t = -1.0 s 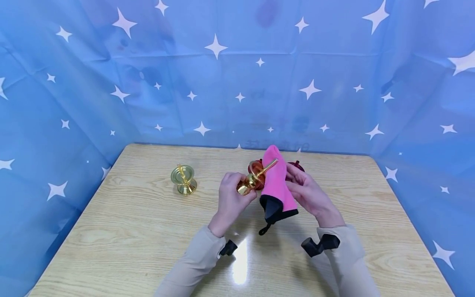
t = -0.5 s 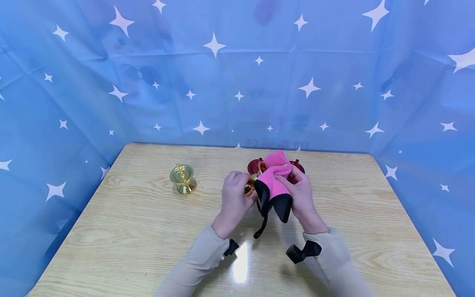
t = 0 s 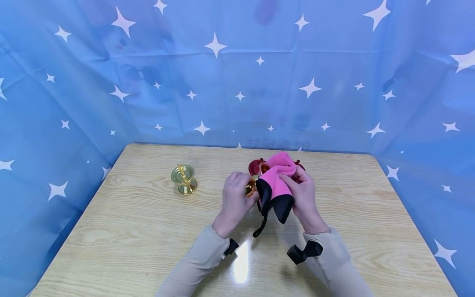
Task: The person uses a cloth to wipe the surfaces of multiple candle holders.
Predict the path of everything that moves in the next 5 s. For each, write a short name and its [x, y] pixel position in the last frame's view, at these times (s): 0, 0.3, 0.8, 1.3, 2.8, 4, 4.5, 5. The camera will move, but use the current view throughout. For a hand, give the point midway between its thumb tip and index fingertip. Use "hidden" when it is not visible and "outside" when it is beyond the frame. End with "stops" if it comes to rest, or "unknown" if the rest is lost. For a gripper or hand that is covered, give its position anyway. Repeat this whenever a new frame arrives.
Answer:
pink cloth with black trim: [277, 184] [280, 181] [273, 186] [282, 182] [277, 192] [283, 183] [278, 194] [277, 191]
right hand: [288, 171] [295, 168] [288, 175] [297, 170] [288, 186] [293, 178] [288, 177] [289, 174]

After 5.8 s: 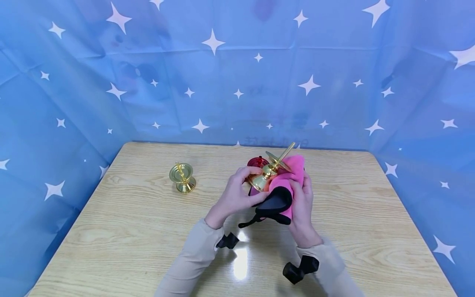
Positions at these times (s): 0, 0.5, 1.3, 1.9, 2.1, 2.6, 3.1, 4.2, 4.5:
gold candle holder: [270, 170] [272, 170] [277, 164] [275, 164] [276, 164] [272, 162] [265, 157] [263, 157] [267, 159]
pink cloth with black trim: [284, 188] [285, 189] [284, 187] [284, 186] [283, 186] [280, 185] [281, 185] [267, 193] [269, 196]
left hand: [272, 184] [271, 182] [268, 173] [267, 174] [267, 174] [262, 170] stops
right hand: [298, 174] [301, 175] [305, 173] [302, 173] [303, 173] [299, 172] [301, 174] [279, 175] [277, 173]

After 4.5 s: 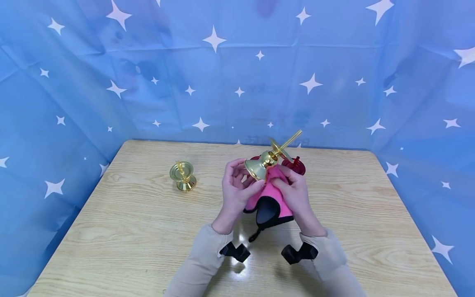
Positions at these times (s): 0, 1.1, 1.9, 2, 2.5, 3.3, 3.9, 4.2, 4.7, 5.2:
gold candle holder: [268, 158] [269, 152] [258, 153] [259, 154] [255, 151] [260, 154] [259, 153] [260, 157] [257, 160] [246, 163]
pink cloth with black trim: [270, 196] [269, 182] [267, 194] [266, 193] [266, 192] [272, 189] [271, 188] [270, 191] [268, 193] [264, 193]

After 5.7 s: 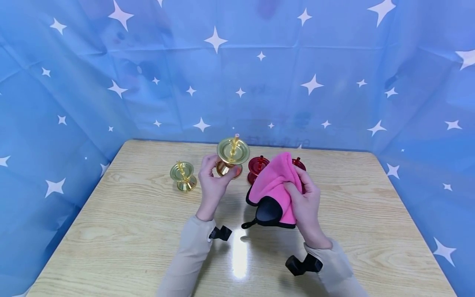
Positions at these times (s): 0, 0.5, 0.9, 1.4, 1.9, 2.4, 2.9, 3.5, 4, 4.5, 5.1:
gold candle holder: [232, 158] [226, 160] [221, 161] [221, 164] [221, 165] stops
left hand: [239, 162] [233, 165] [229, 166] [228, 170] [228, 171] [229, 173] [230, 174] [227, 177] [217, 182] [197, 190] [188, 184]

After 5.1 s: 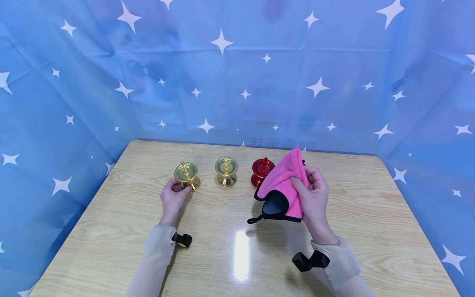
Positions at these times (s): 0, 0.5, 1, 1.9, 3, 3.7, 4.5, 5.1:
gold candle holder: [187, 176] [187, 176] [188, 178] [197, 174] [232, 175] [246, 177] [251, 180] [248, 176]
pink cloth with black trim: [282, 186] [282, 186] [283, 186] [281, 184] [266, 180] [271, 181] [269, 182] [272, 179]
left hand: [192, 185] [195, 184] [195, 184] [205, 180] [238, 182] [249, 182] [255, 186] [250, 182]
right hand: [301, 172] [301, 172] [303, 172] [300, 171] [283, 162] [281, 164] [280, 169] [287, 168]

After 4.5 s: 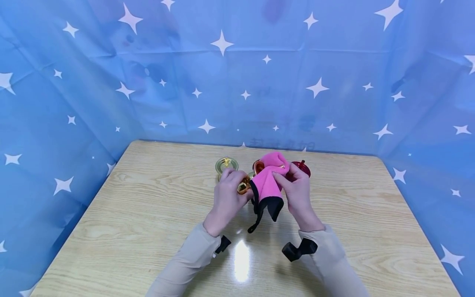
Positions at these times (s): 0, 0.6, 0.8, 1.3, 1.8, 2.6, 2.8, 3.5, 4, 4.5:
pink cloth with black trim: [269, 181] [272, 179] [265, 185] [275, 176] [268, 187] [273, 197] [275, 199] [277, 186] [278, 180] [277, 184]
right hand: [280, 169] [288, 168] [277, 169] [291, 166] [279, 174] [281, 184] [283, 186] [286, 182] stops

